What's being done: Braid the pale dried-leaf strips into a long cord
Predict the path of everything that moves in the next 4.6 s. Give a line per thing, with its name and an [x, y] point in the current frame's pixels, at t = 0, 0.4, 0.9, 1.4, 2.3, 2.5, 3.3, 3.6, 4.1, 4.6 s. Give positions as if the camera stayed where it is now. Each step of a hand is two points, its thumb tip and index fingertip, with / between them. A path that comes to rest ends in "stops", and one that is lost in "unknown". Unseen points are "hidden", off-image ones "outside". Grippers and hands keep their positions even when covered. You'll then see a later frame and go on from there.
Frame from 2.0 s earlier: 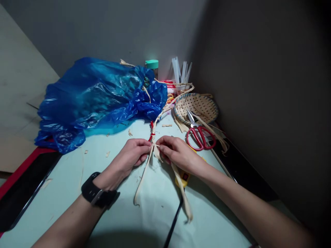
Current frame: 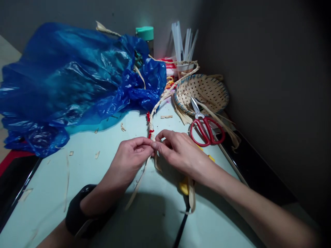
wide pale dried-leaf strip: [219, 122] [219, 122] [219, 122] [219, 122] [219, 122] [218, 127] [211, 176] [177, 182] [168, 168] [167, 166]
left hand: [157, 147]/[156, 149] [156, 151]/[153, 157] [157, 158]/[160, 161] [155, 150]/[153, 156] [153, 151]/[150, 154] [154, 151]/[150, 154] [152, 151]/[152, 156] [153, 151]/[150, 156] [151, 150]/[151, 153] [152, 153]/[151, 149]
right hand: [154, 143]/[157, 148] [157, 145]/[158, 151] [156, 149]/[154, 153] [154, 150]/[150, 151] [174, 146]/[173, 152] [207, 109]/[205, 111] [184, 140]/[178, 143] [169, 143]/[174, 144] [165, 144]/[168, 141] [164, 139]/[168, 121]

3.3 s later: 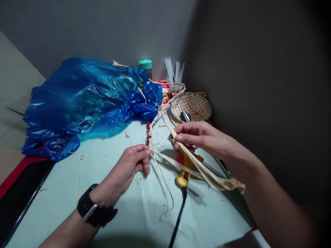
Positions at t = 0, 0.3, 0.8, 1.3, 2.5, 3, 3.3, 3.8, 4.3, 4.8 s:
wide pale dried-leaf strip: [195, 161] [173, 166] [166, 158] [165, 157] [170, 146] [229, 95] [215, 107] [201, 120] stops
narrow pale dried-leaf strip: hidden hidden hidden hidden [155, 176] [151, 170] [151, 170] [159, 145] [188, 180] [167, 180]
left hand: [154, 150]/[153, 155] [154, 151]/[151, 155] [153, 150]/[152, 153] [153, 153]/[152, 150] [156, 152]/[155, 156] [156, 154]/[155, 157] [157, 154]/[155, 156] [157, 155]/[157, 156] [156, 153]/[160, 151] [157, 155]/[156, 142]
right hand: [176, 137]/[173, 141] [167, 139]/[170, 142] [163, 141]/[165, 140] [163, 138]/[165, 126] [168, 145]/[161, 133] [226, 101]/[225, 89] [177, 125]/[173, 124] [167, 125]/[167, 134] [166, 140]/[173, 148] [160, 152]/[165, 162]

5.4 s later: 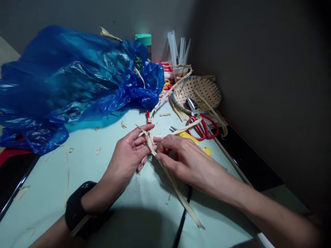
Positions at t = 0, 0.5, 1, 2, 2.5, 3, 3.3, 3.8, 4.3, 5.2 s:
narrow pale dried-leaf strip: [172, 180] [182, 184] [183, 189] [184, 197] [204, 193] [167, 201] [164, 200] [154, 194] [136, 204] [126, 196]
left hand: [159, 144]/[154, 127] [158, 146]/[157, 130] [153, 139]/[157, 136] [155, 142]/[154, 133] [154, 144]/[152, 143] [153, 143]/[159, 140] [157, 142]/[159, 137] [155, 142]/[151, 132] [156, 144]/[151, 141] [154, 143]/[150, 150]
right hand: [158, 154]/[161, 161] [168, 149]/[173, 157] [167, 154]/[174, 161] [165, 170]/[173, 177] [174, 165]/[181, 175] [160, 154]/[164, 165] [163, 161]/[169, 171] [158, 137]/[156, 140] [148, 140]/[157, 150] [157, 144]/[160, 153]

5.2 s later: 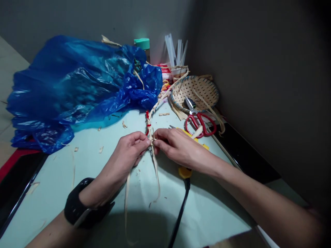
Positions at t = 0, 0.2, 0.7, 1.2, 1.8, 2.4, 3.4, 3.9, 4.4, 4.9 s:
narrow pale dried-leaf strip: [127, 189] [128, 189] [132, 185] [128, 187] [131, 185] [132, 180] [136, 186] [135, 184] [128, 190] hidden
left hand: [153, 140]/[149, 147] [155, 143]/[151, 149] [156, 142]/[154, 147] [156, 141]/[152, 145] [157, 140]/[152, 146] [156, 137]/[153, 145] [157, 141]/[154, 146] [155, 139]/[154, 146] [153, 141]/[151, 142] [151, 149]/[152, 149]
right hand: [156, 141]/[159, 150] [161, 142]/[164, 152] [157, 146]/[162, 150] [163, 144]/[163, 148] [157, 142]/[166, 148] [162, 142]/[166, 147] [163, 143]/[169, 153] [160, 161]/[151, 153] [151, 141]/[157, 150] [152, 144]/[160, 156]

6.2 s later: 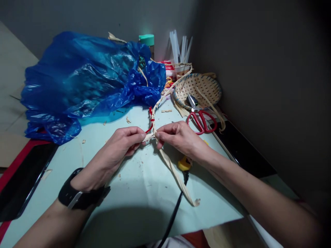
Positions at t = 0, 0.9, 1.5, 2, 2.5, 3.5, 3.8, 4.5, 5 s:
narrow pale dried-leaf strip: [145, 139] [147, 138] [144, 143] [148, 140] [144, 138] [137, 151] hidden hidden hidden
left hand: [148, 137]/[146, 142] [152, 140]/[152, 144] [151, 136]/[149, 143] [156, 136]/[156, 140] [153, 135]/[155, 139] [155, 134]/[154, 134] [153, 132]/[152, 134] [154, 135]/[153, 134] [155, 133]/[154, 137]
right hand: [157, 134]/[155, 145] [159, 134]/[158, 145] [159, 134]/[158, 144] [159, 134]/[158, 145] [156, 138]/[156, 148] [156, 142]/[162, 146] [158, 143]/[156, 145] [160, 138]/[160, 148] [162, 140]/[163, 148]

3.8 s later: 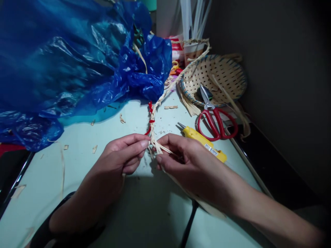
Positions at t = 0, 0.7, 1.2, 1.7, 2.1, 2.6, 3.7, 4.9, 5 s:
narrow pale dried-leaf strip: hidden hidden hidden hidden hidden hidden [135, 150] [144, 155] [144, 155]
left hand: [153, 143]/[152, 143] [154, 147]/[152, 142] [155, 145]/[154, 147] [156, 146]/[154, 145] [156, 143]/[154, 151] [157, 148]/[156, 153] [158, 150]/[156, 153] [155, 146]/[156, 153] [150, 143]/[152, 149]
right hand: [159, 157]/[157, 159] [162, 152]/[162, 166] [164, 154]/[166, 165] [165, 153]/[171, 165] [163, 157]/[166, 174] [159, 149]/[160, 154] [165, 149]/[164, 150] [166, 151]/[161, 152] [168, 148]/[162, 151]

